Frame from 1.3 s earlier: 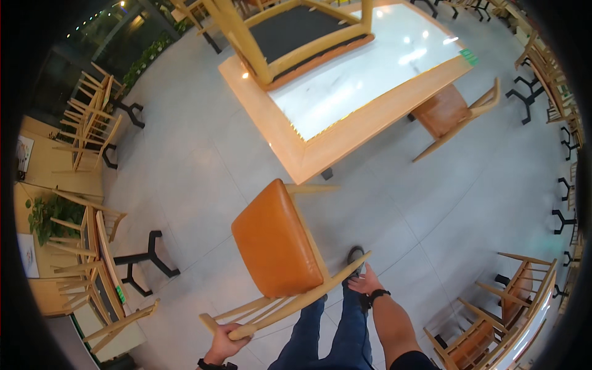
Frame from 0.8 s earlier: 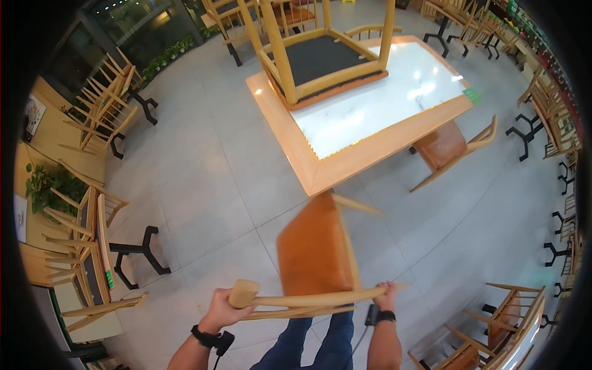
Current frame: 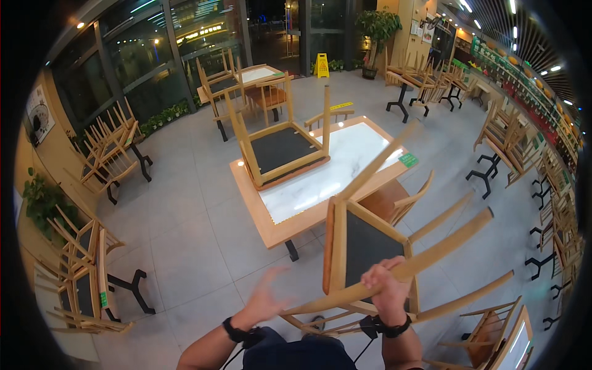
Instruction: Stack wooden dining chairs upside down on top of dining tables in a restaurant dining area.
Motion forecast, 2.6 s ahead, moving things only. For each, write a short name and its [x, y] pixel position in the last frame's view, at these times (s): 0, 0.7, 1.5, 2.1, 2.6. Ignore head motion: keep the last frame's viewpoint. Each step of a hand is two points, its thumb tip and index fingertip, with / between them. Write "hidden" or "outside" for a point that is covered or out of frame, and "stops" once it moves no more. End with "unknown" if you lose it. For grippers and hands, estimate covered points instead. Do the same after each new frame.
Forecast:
wooden chair with orange-brown seat: [368, 259] [342, 223] [320, 183] [322, 188] [317, 194]
left hand: [298, 301]/[286, 270] [340, 257]/[331, 259] [293, 244]/[291, 250] [308, 250]/[306, 254] [307, 258]/[304, 258]
right hand: [380, 269]/[389, 271] [452, 216]/[451, 223] [388, 167]/[392, 172] [385, 194]/[388, 198] [385, 203]/[385, 206]

